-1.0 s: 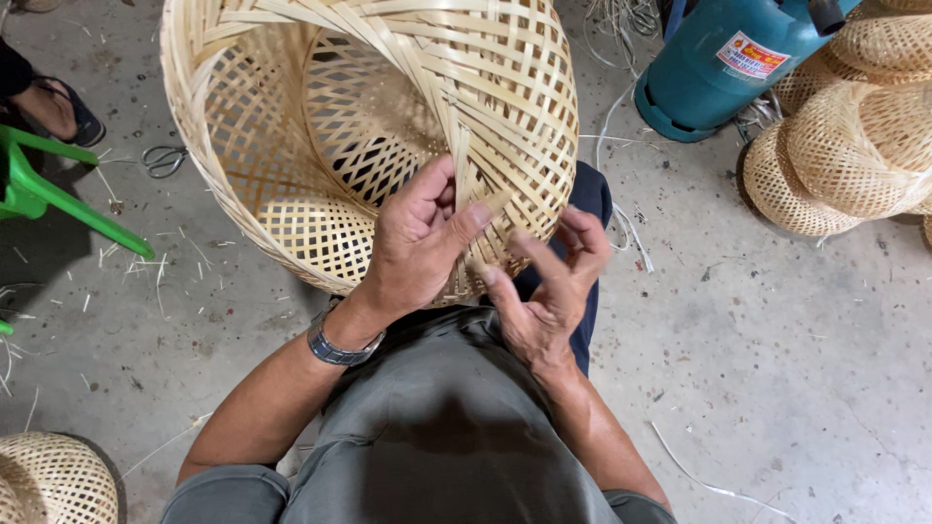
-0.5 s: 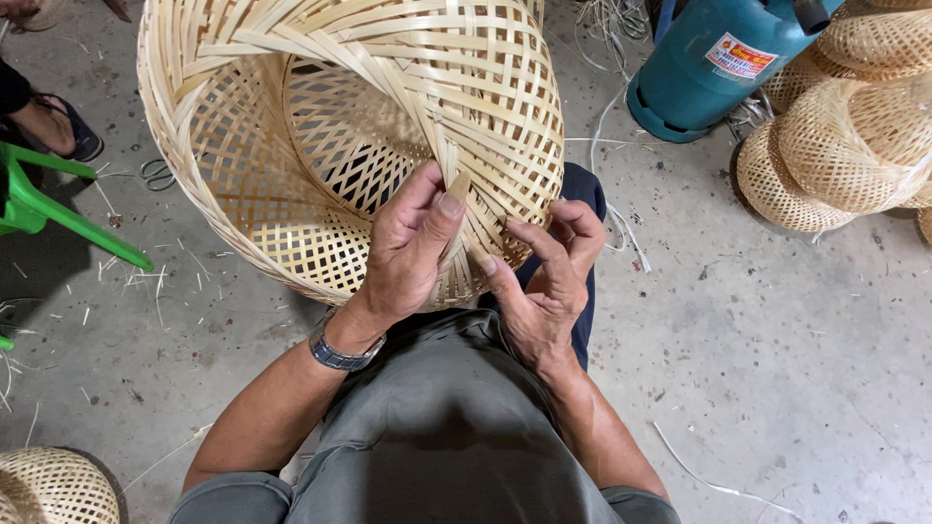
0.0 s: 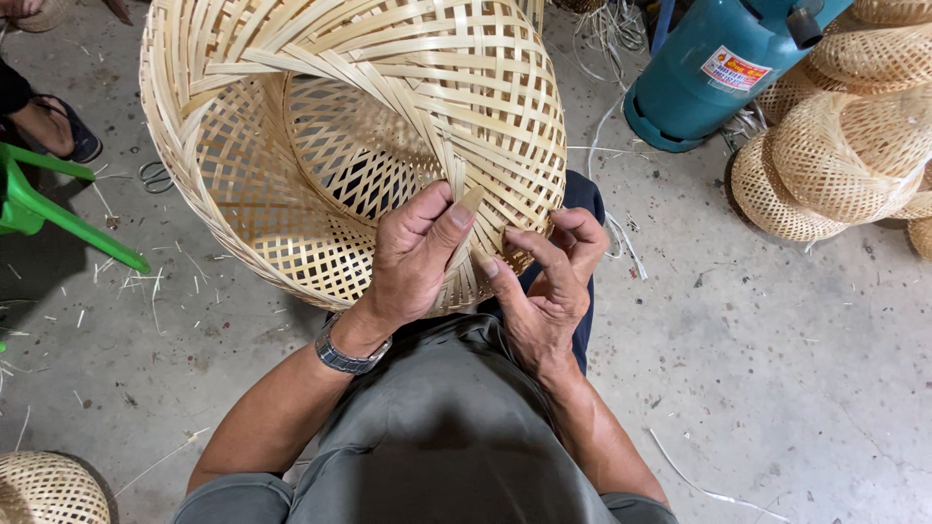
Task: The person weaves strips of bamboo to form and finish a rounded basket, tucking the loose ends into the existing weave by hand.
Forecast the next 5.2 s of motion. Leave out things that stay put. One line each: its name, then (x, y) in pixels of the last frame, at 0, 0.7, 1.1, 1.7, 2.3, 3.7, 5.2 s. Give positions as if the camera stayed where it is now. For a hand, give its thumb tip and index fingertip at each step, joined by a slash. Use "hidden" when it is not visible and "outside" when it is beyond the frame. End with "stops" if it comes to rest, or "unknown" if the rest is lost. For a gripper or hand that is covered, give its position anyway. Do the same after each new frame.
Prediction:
large round woven bamboo basket: (354, 138) (352, 143) (390, 152) (381, 138) (379, 149) (383, 141) (378, 140)
left hand: (460, 213)/(486, 208) (485, 213)/(477, 174) (501, 232)/(503, 170) (472, 257)/(480, 188) (494, 245)/(492, 207) (467, 253)/(493, 197) (461, 215)/(485, 202)
right hand: (484, 263)/(511, 238) (482, 266)/(505, 240) (534, 243)/(614, 156) (482, 274)/(553, 191) (515, 274)/(592, 201) (496, 243)/(499, 226) (454, 304)/(493, 239)

